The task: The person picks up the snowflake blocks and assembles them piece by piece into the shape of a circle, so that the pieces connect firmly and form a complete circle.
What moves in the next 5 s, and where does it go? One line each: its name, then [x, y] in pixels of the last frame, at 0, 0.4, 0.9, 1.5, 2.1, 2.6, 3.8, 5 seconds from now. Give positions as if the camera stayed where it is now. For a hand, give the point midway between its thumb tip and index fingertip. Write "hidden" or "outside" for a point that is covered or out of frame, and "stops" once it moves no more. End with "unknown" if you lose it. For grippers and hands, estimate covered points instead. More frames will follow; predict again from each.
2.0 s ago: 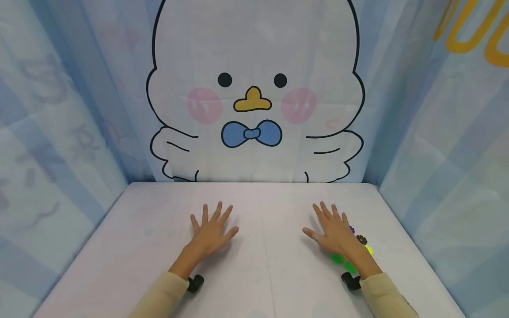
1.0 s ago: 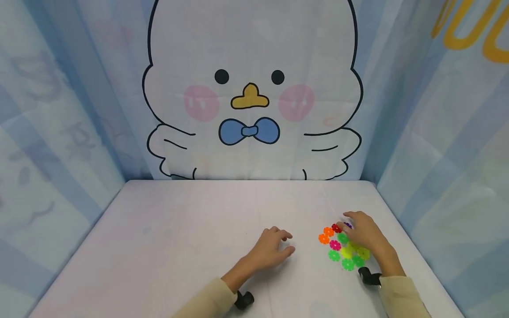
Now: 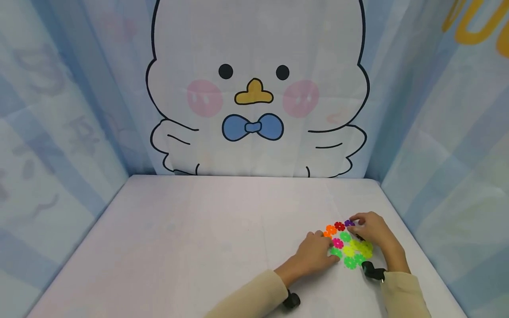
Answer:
green snowflake block: [336, 253] [336, 253] [335, 253] [323, 240] [279, 221] [267, 216] [262, 217] [263, 219]
purple snowflake block: [349, 223] [349, 223] [350, 223] [351, 224] [335, 221] [300, 223] [271, 220] [270, 221]
left hand: [336, 253] [337, 253] [336, 252] [323, 244] [280, 223] [266, 217] [262, 218] [263, 219]
right hand: [350, 224] [349, 224] [350, 224] [353, 223] [337, 220] [303, 220] [274, 217] [273, 220]

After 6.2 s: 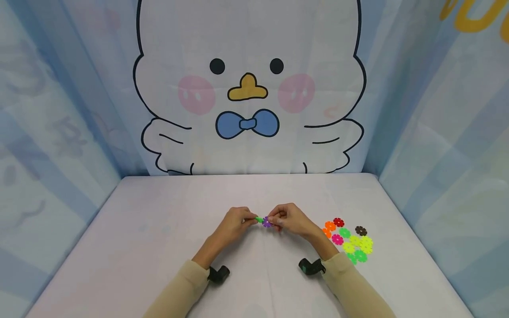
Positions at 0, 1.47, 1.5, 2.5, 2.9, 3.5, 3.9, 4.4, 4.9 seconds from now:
right hand: [270, 219] [268, 222] [268, 223] [302, 210] [329, 212] [339, 222] [339, 222] [341, 222] [339, 218]

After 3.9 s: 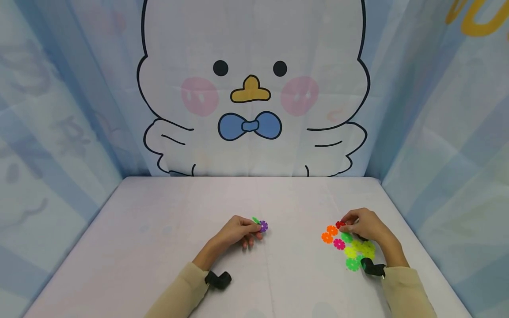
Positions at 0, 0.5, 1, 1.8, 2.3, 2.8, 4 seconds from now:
red snowflake block: [340, 224] [341, 224] [340, 221] [312, 218] [289, 222] [275, 224] [267, 224]
right hand: [341, 226] [343, 226] [342, 222] [314, 216] [292, 222] [278, 225] [271, 226]

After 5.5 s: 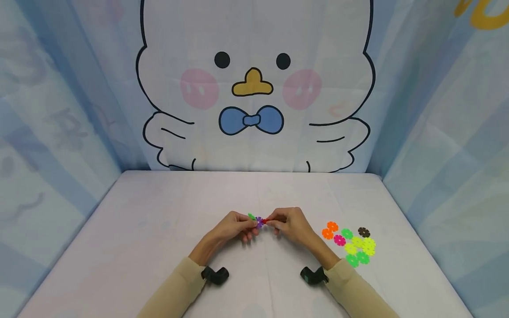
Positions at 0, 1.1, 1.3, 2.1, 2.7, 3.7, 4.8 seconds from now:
orange snowflake block: [332, 226] [332, 226] [332, 226] [332, 226] [332, 227] [333, 226] [297, 224]
right hand: [267, 223] [276, 222] [288, 220] [334, 223] [333, 227] [337, 225] [302, 225]

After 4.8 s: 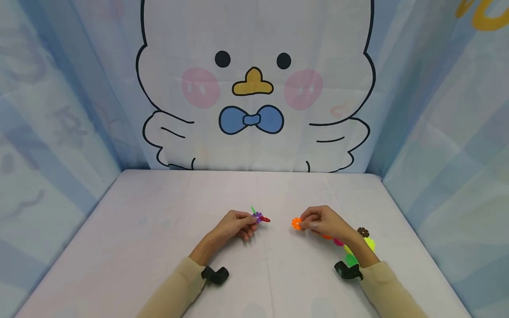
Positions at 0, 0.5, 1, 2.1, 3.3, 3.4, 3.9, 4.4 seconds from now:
orange snowflake block: [297, 223] [281, 224] [275, 224] [274, 223] [272, 224] [272, 224] [271, 223] [267, 218]
right hand: [302, 225] [286, 225] [281, 224] [278, 223] [276, 223] [276, 223] [274, 222] [271, 218]

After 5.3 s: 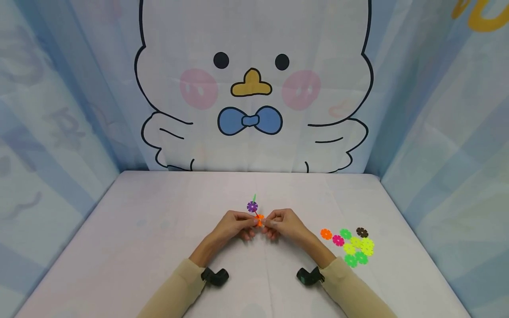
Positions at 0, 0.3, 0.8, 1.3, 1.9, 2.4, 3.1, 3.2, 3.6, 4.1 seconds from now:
orange snowflake block: [326, 234] [326, 234] [326, 234] [327, 233] [326, 233] [323, 231] [291, 226] [287, 227] [281, 226] [273, 226]
right hand: [265, 223] [275, 221] [309, 224] [326, 234] [328, 232] [325, 230] [293, 225] [290, 226] [284, 224] [276, 224]

